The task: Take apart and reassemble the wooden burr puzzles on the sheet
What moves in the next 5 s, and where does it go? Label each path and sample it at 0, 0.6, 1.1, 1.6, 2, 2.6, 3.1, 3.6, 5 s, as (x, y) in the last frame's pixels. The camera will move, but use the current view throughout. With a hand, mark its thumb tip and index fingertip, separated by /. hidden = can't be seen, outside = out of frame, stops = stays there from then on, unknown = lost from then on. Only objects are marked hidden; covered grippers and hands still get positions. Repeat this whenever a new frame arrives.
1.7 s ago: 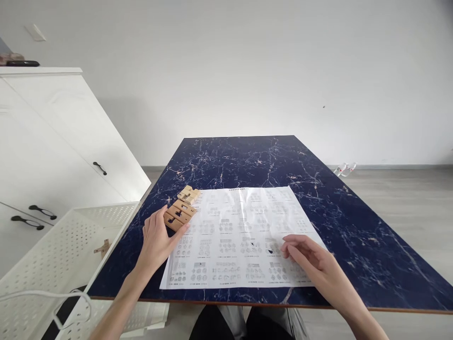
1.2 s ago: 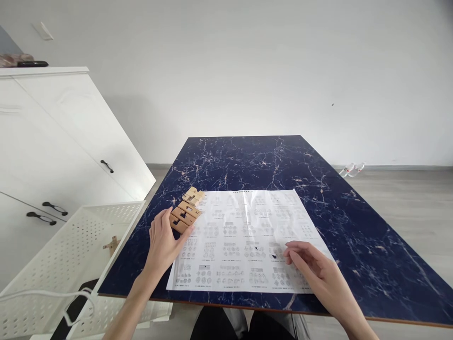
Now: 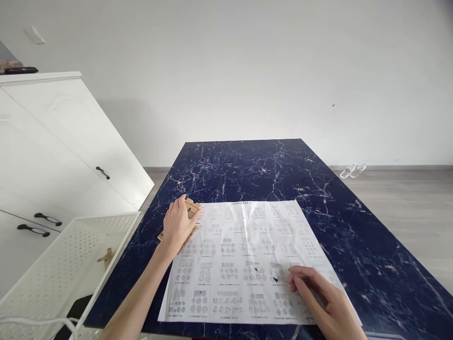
notched wooden burr piece marked 3: hidden (206, 208) (244, 239) (243, 237) (241, 238) (238, 235) stops
narrow-necked wooden burr piece marked 2: (191, 206) (210, 210) (249, 238) stops
notched light wooden burr piece: (196, 210) (215, 211) (255, 237) (256, 235) (256, 235) (256, 235) (256, 237) (258, 240) (263, 236)
left hand: (199, 209)/(187, 196) (218, 215)/(210, 196) (261, 252)/(255, 222) (256, 257)/(247, 221) (251, 256)/(243, 228) (244, 248)/(242, 220) (244, 246)/(241, 220) (245, 248)/(242, 225) (246, 249)/(243, 222)
right hand: (295, 279)/(290, 277) (294, 277)/(290, 277) (296, 276)/(291, 276) (297, 274)/(291, 275) (292, 271)/(287, 272) (265, 249)/(261, 243) (261, 251)/(256, 240) (261, 252)/(258, 242) (268, 249)/(267, 241)

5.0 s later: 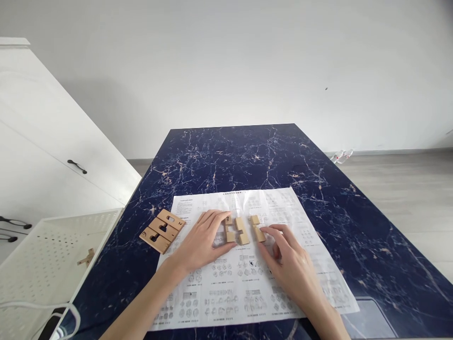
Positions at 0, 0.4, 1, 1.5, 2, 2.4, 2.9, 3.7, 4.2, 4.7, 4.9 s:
notched wooden burr piece marked 3: (229, 230) (232, 234) (232, 234) (232, 234) (227, 231) (223, 228) (222, 225) (221, 226) (217, 221) (206, 217) (204, 219)
left hand: (238, 245)/(234, 216) (234, 241)/(248, 223) (238, 240)/(251, 223) (230, 233)/(252, 226) (231, 227)/(248, 230) (237, 238)/(238, 213) (228, 237)/(228, 211) (228, 239)/(225, 212) (227, 235)/(220, 207) (212, 212)/(215, 198) (207, 212)/(215, 200)

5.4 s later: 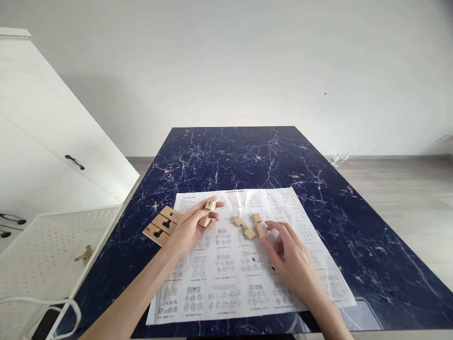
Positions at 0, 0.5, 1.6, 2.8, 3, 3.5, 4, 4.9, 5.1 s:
notched wooden burr piece marked 3: (208, 212) (210, 211) (214, 210) (226, 224) (233, 218) (242, 209) (242, 201) (236, 213) (235, 213)
narrow-necked wooden burr piece marked 2: (243, 228) (243, 228) (242, 214) (221, 215) (222, 212) (225, 215) (215, 220) stops
left hand: (211, 207)/(219, 198) (212, 206)/(219, 205) (218, 219)/(224, 209) (230, 227)/(232, 212) (218, 214)/(223, 213) (217, 211)/(220, 222) (221, 213)/(219, 223) (216, 213)/(220, 212) (220, 218)/(225, 212)
right hand: (264, 238)/(264, 229) (266, 237)/(264, 227) (247, 221)/(245, 219) (230, 219)/(221, 219) (232, 218)/(228, 219) (244, 198)/(236, 196) (249, 197)/(246, 197) (241, 215)/(234, 207) (243, 214)/(233, 206)

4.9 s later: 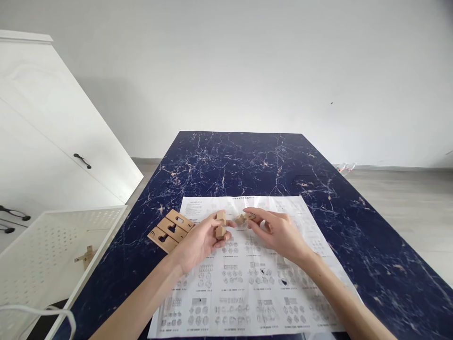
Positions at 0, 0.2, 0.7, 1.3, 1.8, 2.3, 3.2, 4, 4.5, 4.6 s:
notched wooden burr piece marked 3: (244, 219) (244, 219) (247, 214) (243, 205) (230, 222) (231, 224) (233, 222) (257, 236) (308, 244) (310, 248)
narrow-necked wooden burr piece marked 2: (221, 225) (224, 222) (223, 220) (220, 213) (232, 217) (233, 217) (235, 217) (236, 220) (254, 219) (255, 223)
left hand: (225, 218)/(229, 217) (230, 225)/(234, 218) (229, 222)/(232, 210) (228, 217)/(228, 204) (239, 230)/(235, 208) (240, 232)/(237, 208) (239, 230)/(238, 208) (239, 230)/(239, 207) (257, 225)/(257, 219) (265, 229)/(256, 221)
right hand: (251, 222)/(243, 213) (253, 221)/(242, 212) (254, 216)/(246, 215) (251, 210)/(246, 206) (241, 222)/(240, 222) (243, 225)/(241, 226) (242, 221)/(242, 224) (268, 226)/(273, 240) (326, 250)/(317, 258) (328, 256)/(318, 259)

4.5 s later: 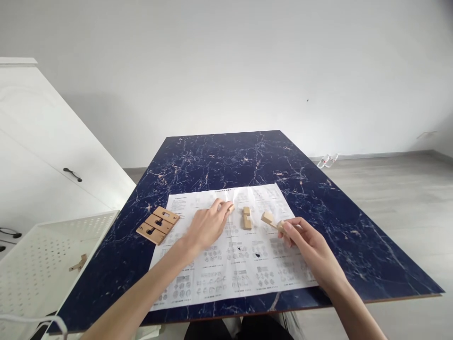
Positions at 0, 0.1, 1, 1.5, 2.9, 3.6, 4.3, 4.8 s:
notched wooden burr piece marked 3: (273, 222) (274, 225) (277, 230) (274, 230) (214, 206) (214, 209) stops
notched light wooden burr piece: (247, 218) (247, 218) (238, 230) (220, 217) (211, 211) (213, 213) stops
left hand: (231, 212)/(234, 208) (237, 214)/(232, 210) (233, 215)/(235, 225) (227, 219)/(233, 211) (216, 213)/(216, 195) (219, 219)/(218, 199) (220, 223)/(220, 203) (224, 230)/(222, 203)
right hand: (284, 224)/(281, 233) (286, 228)/(282, 234) (289, 236)/(285, 236) (283, 234)/(281, 237) (221, 206)/(218, 203) (220, 210)/(221, 210) (221, 204)/(225, 217) (219, 202)/(226, 219)

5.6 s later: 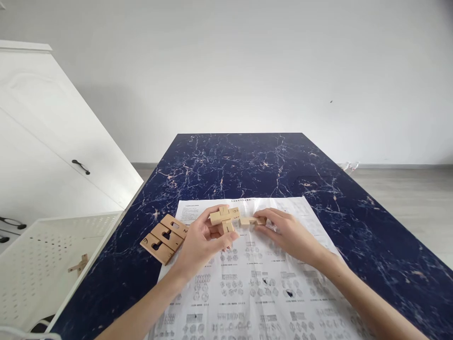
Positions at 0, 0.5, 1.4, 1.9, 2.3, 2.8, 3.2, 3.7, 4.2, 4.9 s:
notched wooden burr piece marked 3: (225, 215) (228, 216) (237, 226) (242, 233) (238, 228) (240, 243) (238, 239) (239, 232) (304, 206) (317, 217)
narrow-necked wooden burr piece marked 2: (251, 222) (248, 228) (250, 235) (245, 241) (242, 236) (244, 246) (240, 243) (241, 237) (303, 209) (317, 220)
notched light wooden burr piece: (226, 222) (231, 225) (239, 235) (242, 240) (240, 238) (243, 248) (242, 242) (245, 234) (307, 208) (317, 217)
left hand: (238, 233)/(230, 209) (247, 238)/(232, 208) (251, 253)/(243, 216) (254, 258)/(247, 223) (256, 257)/(246, 219) (257, 278)/(251, 226) (255, 264)/(248, 219) (255, 257)/(243, 210) (230, 243)/(233, 227) (187, 241)/(165, 216)
right hand: (255, 224)/(252, 221) (250, 220)/(242, 226) (249, 240)/(248, 247) (241, 249)/(242, 253) (248, 233)/(242, 232) (248, 242)/(264, 260) (248, 231)/(267, 255) (249, 227)/(269, 245) (313, 207)/(324, 226) (277, 289)/(290, 303)

